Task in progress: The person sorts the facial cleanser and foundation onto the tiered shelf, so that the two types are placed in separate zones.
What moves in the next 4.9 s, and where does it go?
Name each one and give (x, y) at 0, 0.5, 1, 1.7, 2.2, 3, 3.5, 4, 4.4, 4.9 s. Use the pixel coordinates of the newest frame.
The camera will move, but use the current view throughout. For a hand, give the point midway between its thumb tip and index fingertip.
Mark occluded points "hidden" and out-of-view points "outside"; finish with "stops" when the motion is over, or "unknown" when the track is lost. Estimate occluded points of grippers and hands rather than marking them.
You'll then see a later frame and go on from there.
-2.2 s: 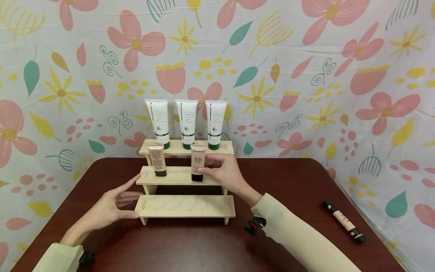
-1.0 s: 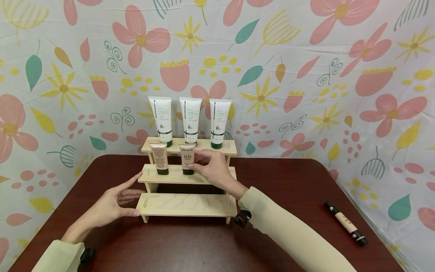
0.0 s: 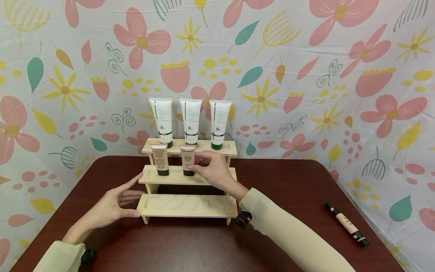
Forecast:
right hand: (195, 162) (197, 163) (211, 166) (242, 176) (264, 188) (288, 198) (310, 197) (331, 198) (343, 206) (351, 216)

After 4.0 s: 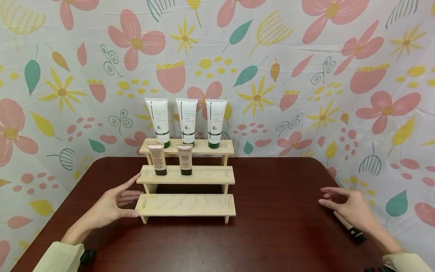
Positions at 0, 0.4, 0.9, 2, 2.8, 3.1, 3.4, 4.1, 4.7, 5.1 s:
slim black and beige foundation tube: (343, 221) (343, 221) (343, 221) (339, 218) (337, 219) (335, 219) (335, 218) (333, 217) (319, 210) (316, 207)
right hand: (327, 195) (340, 202) (348, 212) (349, 217) (347, 218) (346, 218) (347, 218) (347, 217) (331, 210) (325, 208)

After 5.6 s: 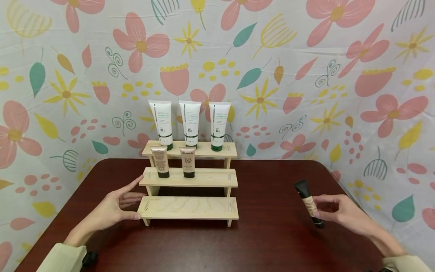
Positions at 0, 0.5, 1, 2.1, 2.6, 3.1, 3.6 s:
slim black and beige foundation tube: (310, 205) (296, 198) (282, 189) (245, 171) (229, 161) (221, 157) (217, 159)
right hand: (318, 205) (303, 199) (288, 193) (251, 176) (236, 166) (225, 162) (222, 164)

